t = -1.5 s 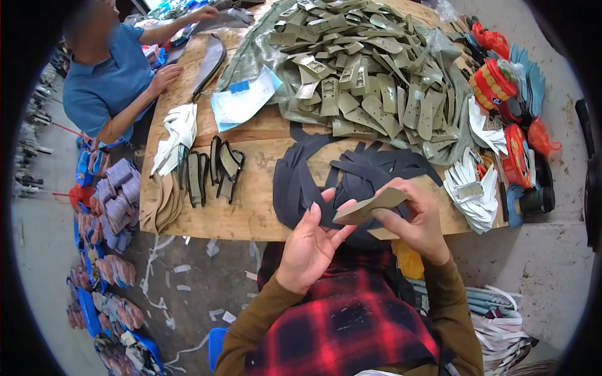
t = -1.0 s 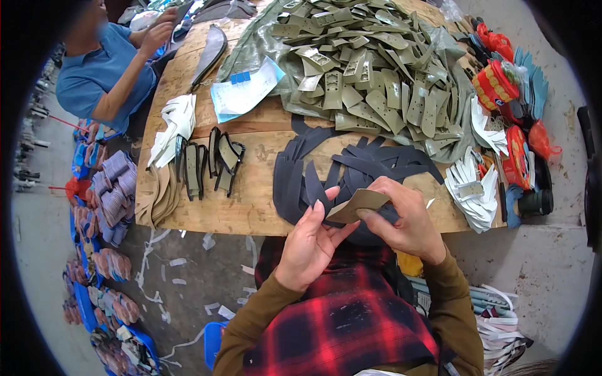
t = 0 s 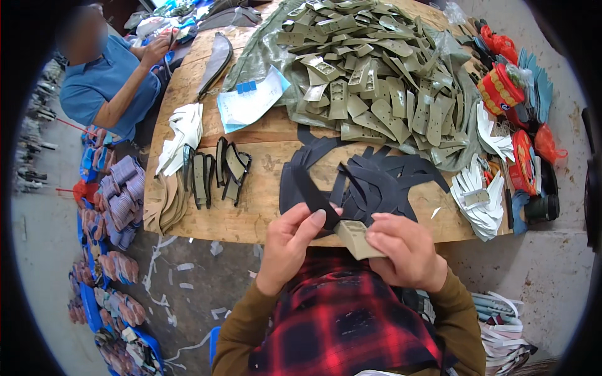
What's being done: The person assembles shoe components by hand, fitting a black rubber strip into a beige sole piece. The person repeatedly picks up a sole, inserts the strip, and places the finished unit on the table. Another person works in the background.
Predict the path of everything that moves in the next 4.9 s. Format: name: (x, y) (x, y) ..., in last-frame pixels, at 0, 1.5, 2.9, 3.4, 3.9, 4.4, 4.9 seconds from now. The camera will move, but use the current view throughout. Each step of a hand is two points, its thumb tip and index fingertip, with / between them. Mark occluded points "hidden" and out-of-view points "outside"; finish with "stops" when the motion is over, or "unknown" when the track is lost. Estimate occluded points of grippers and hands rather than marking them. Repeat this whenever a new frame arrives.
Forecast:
beige sole piece: (359, 240) (363, 239) (336, 236) (327, 239) (340, 225) (336, 212) (345, 248)
black rubber strip: (318, 202) (347, 229) (340, 213) (351, 210) (355, 212) (341, 208) (333, 235)
left hand: (318, 212)/(332, 204) (336, 242)/(345, 229) (322, 232)/(331, 215) (318, 242)/(324, 231) (326, 228)/(334, 215) (330, 222)/(327, 209) (349, 250)/(357, 235)
right hand: (371, 249)/(373, 237) (363, 249)/(371, 238) (368, 243)/(397, 176) (350, 210)/(345, 208) (360, 212)/(351, 211) (389, 192)/(371, 193) (355, 217)/(358, 228)

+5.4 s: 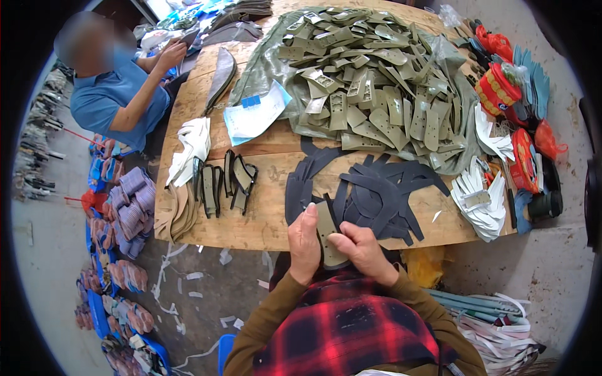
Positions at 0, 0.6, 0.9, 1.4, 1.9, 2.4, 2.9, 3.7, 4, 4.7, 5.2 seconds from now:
beige sole piece: (328, 235) (348, 262) (352, 261) (348, 261) (352, 240) (332, 239) (329, 235) (204, 223) (210, 221) (205, 190) (205, 190)
black rubber strip: (332, 214) (341, 252) (347, 250) (338, 253) (343, 235) (337, 230) (324, 206) (196, 221) (204, 218) (210, 190) (210, 190)
beige sole with black edging: (239, 198) (239, 198) (239, 198) (239, 198) (239, 198) (239, 198) (239, 198) (239, 198) (235, 191) (247, 189) (247, 189)
left hand: (307, 206)/(320, 225) (340, 265)/(333, 267) (341, 265)/(339, 265) (341, 263)/(344, 254) (351, 243)/(350, 248) (312, 225)/(339, 253) (326, 226)/(344, 238) (209, 223)/(217, 216) (213, 220)/(224, 216) (251, 227)/(234, 214) (357, 244)/(353, 227)
right hand: (332, 239)/(341, 243) (356, 256)/(348, 256) (360, 232)/(349, 241) (350, 239)/(347, 240) (364, 202)/(349, 209) (356, 213)/(324, 213) (334, 208)/(325, 214) (240, 211)/(247, 203) (232, 190)/(242, 190) (361, 194)/(360, 191) (380, 189)/(384, 176)

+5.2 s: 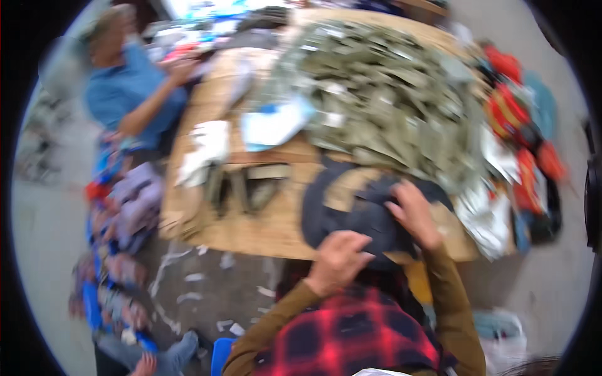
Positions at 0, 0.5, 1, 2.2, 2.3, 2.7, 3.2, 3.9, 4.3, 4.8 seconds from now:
beige sole piece: hidden hidden hidden hidden hidden hidden (388, 126) (382, 243) (406, 222) (390, 231)
black rubber strip: (384, 190) (399, 178) (380, 189) (297, 208) (291, 208) (292, 221) (305, 222) (360, 223) (358, 229) (354, 226)
left hand: (369, 256)/(367, 240) (379, 251)/(381, 244) (382, 193)/(387, 188) (291, 206)/(302, 201) (284, 206)/(294, 200) (284, 223)/(298, 213) (290, 215)/(307, 204) (342, 212)/(363, 202) (346, 218)/(370, 212) (346, 220)/(370, 213)
right hand: (392, 205)/(397, 193) (408, 188)/(408, 178) (406, 183)/(403, 171) (387, 155)/(387, 162) (380, 113)/(385, 109) (366, 106)/(375, 87) (402, 123)/(391, 112) (380, 254)/(383, 233) (403, 233)/(405, 213) (383, 242)/(390, 226)

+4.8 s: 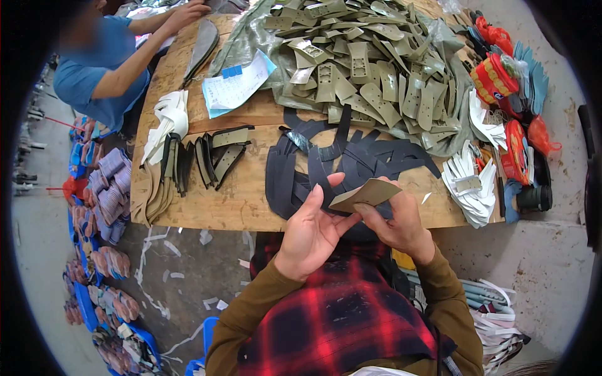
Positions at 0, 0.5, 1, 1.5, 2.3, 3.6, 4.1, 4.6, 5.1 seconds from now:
beige sole piece: (365, 196) (361, 202) (350, 229) (340, 221) (354, 208) (317, 228) (324, 221) (333, 210) (324, 214)
black rubber strip: (324, 191) (325, 184) (329, 208) (320, 217) (337, 199) (329, 191) (338, 202) (347, 198) (309, 203)
left hand: (314, 185)/(341, 176) (318, 189)/(345, 178) (323, 212)/(314, 222) (319, 223)/(323, 206) (344, 191)/(345, 194) (319, 231)/(317, 204) (316, 222)/(316, 212) (317, 210)/(319, 200) (330, 216)/(331, 206)
right hand: (358, 208)/(364, 189) (356, 213)/(363, 196) (359, 233)/(362, 222) (343, 231)/(350, 215) (349, 225)/(359, 211) (356, 203)/(343, 198) (341, 203)/(337, 195) (354, 205)/(343, 200) (337, 202)/(329, 204)

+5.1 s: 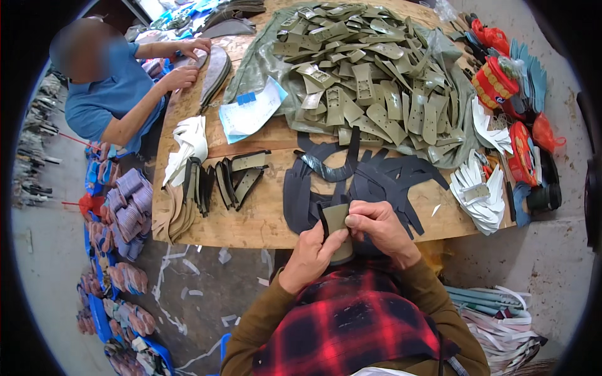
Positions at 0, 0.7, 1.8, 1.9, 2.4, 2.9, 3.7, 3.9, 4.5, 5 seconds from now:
beige sole piece: (338, 231) (339, 238) (358, 275) (358, 270) (357, 243) (352, 222) (335, 235) (332, 231) (219, 139) (219, 139)
black rubber strip: (324, 222) (344, 265) (351, 263) (347, 257) (351, 231) (348, 204) (331, 213) (326, 219) (213, 136) (213, 136)
left hand: (343, 233)/(345, 223) (328, 208)/(342, 225) (350, 274)/(347, 274) (350, 269)/(344, 272) (352, 245)/(351, 247) (341, 219)/(350, 219) (336, 234)/(350, 242) (332, 233)/(344, 242) (299, 209)/(287, 187) (343, 222)/(343, 210)
right hand: (349, 219)/(342, 221) (338, 211)/(349, 219) (351, 265)/(353, 256) (353, 257)/(357, 250) (367, 218)/(368, 222) (363, 201)/(356, 188) (342, 216)/(336, 214) (340, 211)/(331, 209) (372, 184)/(378, 171) (351, 160)/(350, 155)

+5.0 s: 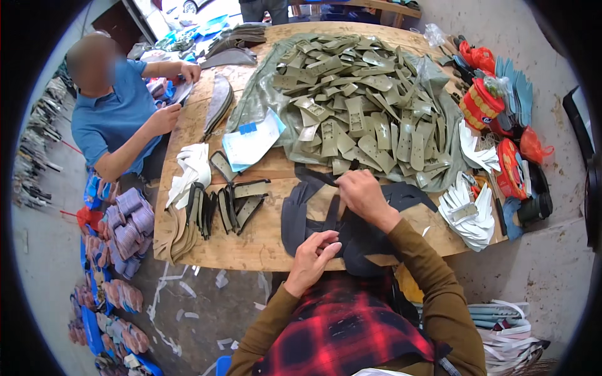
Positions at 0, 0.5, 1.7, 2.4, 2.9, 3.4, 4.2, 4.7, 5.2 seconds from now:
beige sole piece: hidden hidden (357, 225) (357, 233) (358, 244) (346, 256) (338, 247) (336, 249) (333, 255)
black rubber strip: (325, 179) (320, 210) (325, 233) (325, 232) (319, 221) (325, 246) (326, 244) (319, 246) (316, 245)
left hand: (337, 245)/(336, 235) (312, 214)/(328, 206) (317, 231)/(336, 222) (318, 233)/(338, 224) (327, 230)/(342, 226) (330, 246)/(333, 241) (320, 247)/(332, 240) (328, 238)/(332, 243) (331, 223)/(334, 234)
right hand: (343, 188)/(342, 184) (389, 187)/(384, 186) (351, 241)/(352, 222) (351, 248)/(353, 231) (353, 251)/(356, 237) (358, 262)/(354, 250) (349, 254)/(348, 243) (333, 268)/(330, 244) (334, 271)/(330, 249)

